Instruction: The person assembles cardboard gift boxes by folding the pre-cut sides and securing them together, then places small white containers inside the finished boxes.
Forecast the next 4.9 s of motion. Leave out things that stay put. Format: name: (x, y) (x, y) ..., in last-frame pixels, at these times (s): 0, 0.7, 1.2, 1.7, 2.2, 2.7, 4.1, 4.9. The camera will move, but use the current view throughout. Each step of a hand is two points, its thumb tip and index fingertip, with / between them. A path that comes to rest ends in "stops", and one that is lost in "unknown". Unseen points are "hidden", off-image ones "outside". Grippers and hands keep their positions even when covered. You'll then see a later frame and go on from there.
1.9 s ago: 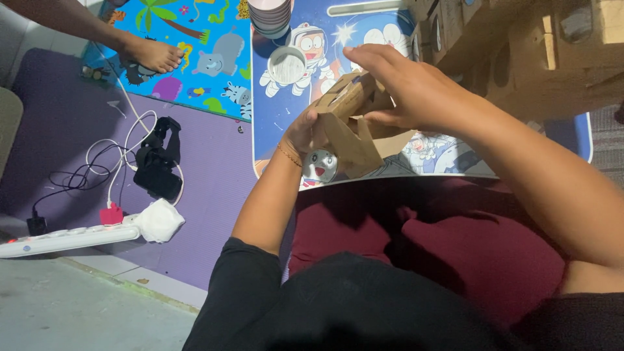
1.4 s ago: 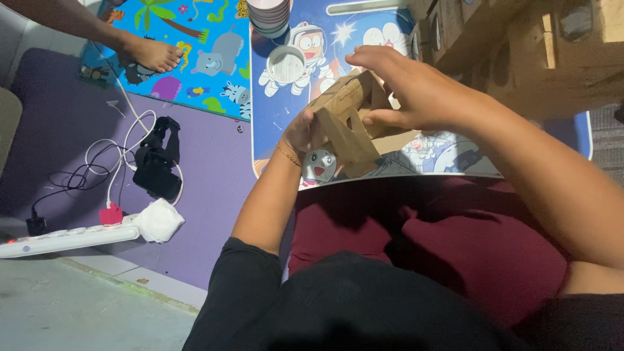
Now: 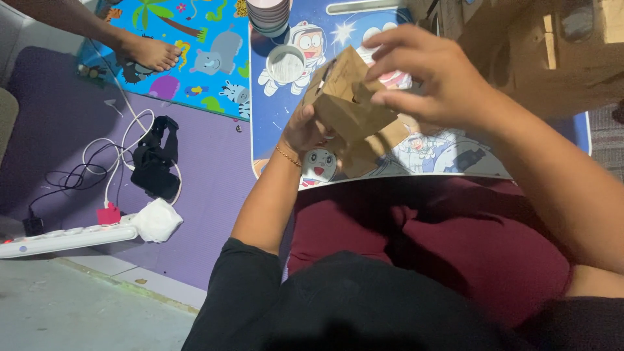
brown cardboard gift box: (349, 96) (333, 86) stops
left hand: (312, 107)/(345, 79) (313, 114)/(338, 79) (318, 115)/(339, 81) (317, 116)/(346, 81) (310, 115)/(340, 89) (304, 104)/(330, 76) (306, 112)/(320, 91) (309, 113)/(330, 91)
right hand: (374, 96)/(370, 81) (356, 122)/(350, 94) (370, 101)/(365, 103) (364, 109)/(369, 101) (362, 100)/(368, 97) (372, 83)/(370, 65) (360, 90)/(368, 77) (359, 87)/(370, 76)

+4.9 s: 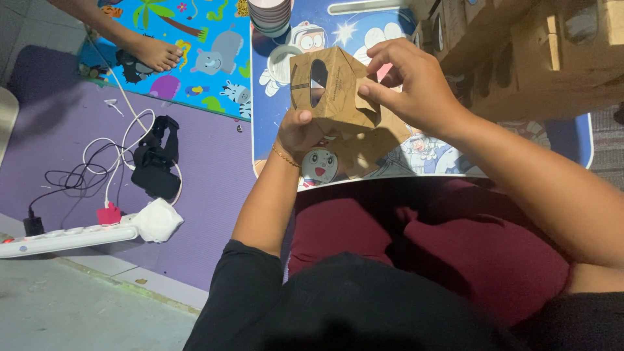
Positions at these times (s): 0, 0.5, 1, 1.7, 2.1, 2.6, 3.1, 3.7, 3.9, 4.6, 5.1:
brown cardboard gift box: (334, 88) (327, 85) (325, 85) (324, 83) (325, 85) (322, 84) (329, 88) (339, 77) (336, 82) (342, 98) (367, 45)
left hand: (310, 114)/(331, 92) (307, 110)/(343, 80) (311, 111)/(349, 84) (313, 109)/(345, 83) (310, 108)/(346, 79) (306, 109)/(343, 78) (303, 112)/(339, 82) (304, 82)/(335, 68) (305, 75)/(338, 70) (319, 82)/(349, 68) (309, 82)/(335, 56)
right hand: (361, 88)/(372, 78) (359, 108)/(360, 87) (358, 105)/(358, 88) (364, 94)/(357, 84) (363, 100)/(352, 89) (357, 96)/(354, 81) (360, 89)/(353, 55) (362, 83)/(366, 66) (361, 99)/(367, 78) (361, 132)/(353, 52) (367, 101)/(379, 11)

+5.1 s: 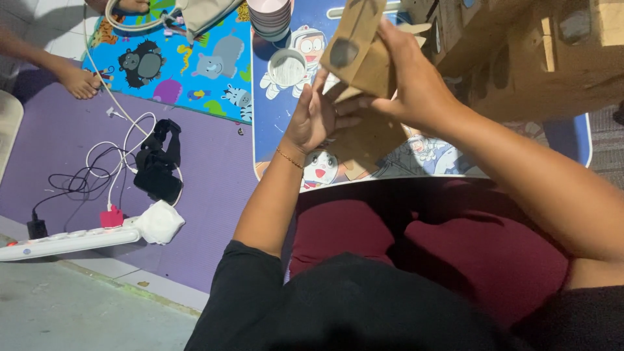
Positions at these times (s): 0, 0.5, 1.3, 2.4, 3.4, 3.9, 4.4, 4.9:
brown cardboard gift box: (366, 49) (330, 74) (330, 88) (336, 95) (289, 71) (288, 68) (318, 74) (368, 84)
small pinkish-white bowl: (268, 4) (268, 4) (268, 4) hidden hidden hidden (310, 18) (382, 75)
left hand: (309, 85)/(335, 60) (285, 76)/(328, 66) (285, 73)/(320, 55) (296, 81)/(335, 77) (251, 91)/(268, 75) (249, 92)/(273, 75) (320, 93)/(301, 68) (348, 64)/(375, 63)
right hand: (366, 104)/(377, 15) (354, 126)/(338, 68) (358, 144)/(341, 115) (350, 120)/(347, 118) unknown

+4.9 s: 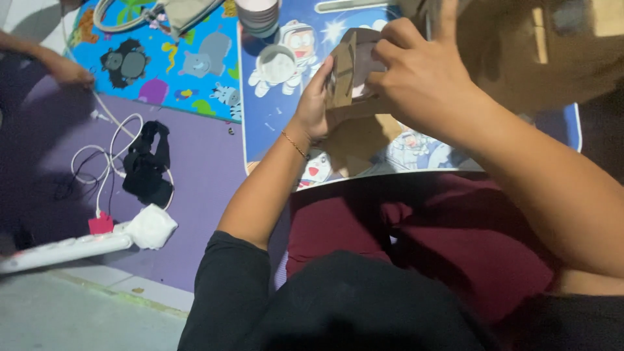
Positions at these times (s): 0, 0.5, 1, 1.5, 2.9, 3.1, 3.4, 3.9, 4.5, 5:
brown cardboard gift box: (353, 78) (341, 80) (346, 87) (342, 76) (359, 63) (362, 70) (364, 79) (361, 74) (338, 57) (336, 60)
small pinkish-white bowl: (367, 68) (341, 82) (341, 84) (340, 83) (347, 70) (352, 74) (359, 80) (361, 78) (347, 64) (343, 63)
left hand: (332, 58)/(359, 56) (336, 60)/(356, 51) (322, 61)/(347, 45) (312, 57)/(347, 61) (331, 73)/(322, 28) (336, 76)/(322, 28) (345, 84)/(330, 31) (344, 75)/(328, 33) (321, 59)/(311, 35) (315, 62)/(304, 42)
right hand: (382, 88)/(381, 81) (370, 91)/(366, 97) (367, 98)/(368, 96) (364, 87)/(365, 83) (396, 52)/(388, 11) (392, 49)/(382, 30) (385, 43)/(388, 41) (380, 37)/(380, 34) (366, 67)/(365, 48) (356, 75)/(368, 70)

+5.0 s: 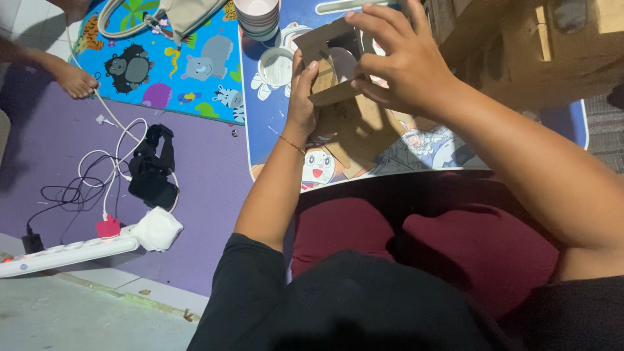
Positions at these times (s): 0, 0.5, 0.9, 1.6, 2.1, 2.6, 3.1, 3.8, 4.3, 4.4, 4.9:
brown cardboard gift box: (333, 63) (342, 56) (352, 57) (353, 69) (347, 70) (344, 60) (345, 63) (338, 73) (343, 77) (344, 78) (349, 85)
small pinkish-white bowl: (342, 65) (351, 56) (360, 53) hidden hidden hidden hidden hidden hidden hidden hidden
left hand: (313, 65)/(302, 45) (328, 70)/(321, 47) (335, 90)/(322, 39) (349, 91)/(332, 41) (335, 79)/(328, 44) (325, 68)/(317, 42) (323, 65)/(317, 40) (328, 66)/(325, 49) (332, 70)/(330, 52) (334, 71)/(332, 53) (346, 80)/(340, 55)
right hand: (353, 78)/(365, 73) (369, 60)/(386, 61) (376, 58)/(392, 58) (372, 58)/(363, 9) (361, 67)/(354, 65) (369, 61)/outside (365, 109)/(344, 53) (378, 92)/(338, 78) (366, 109)/(346, 52) (367, 111)/(347, 51) (366, 117)/(345, 52)

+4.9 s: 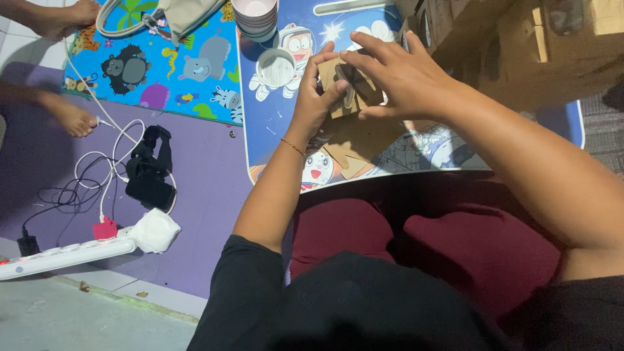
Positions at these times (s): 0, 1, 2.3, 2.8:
brown cardboard gift box: (348, 86) (349, 87) (359, 76) (369, 85)
left hand: (345, 81)/(339, 56) (345, 78)/(342, 58) (327, 106)/(319, 33) (364, 114)/(362, 69)
right hand: (365, 118)/(344, 53) (368, 118)/(344, 56) (372, 106)/(356, 48) (380, 113)/(369, 60)

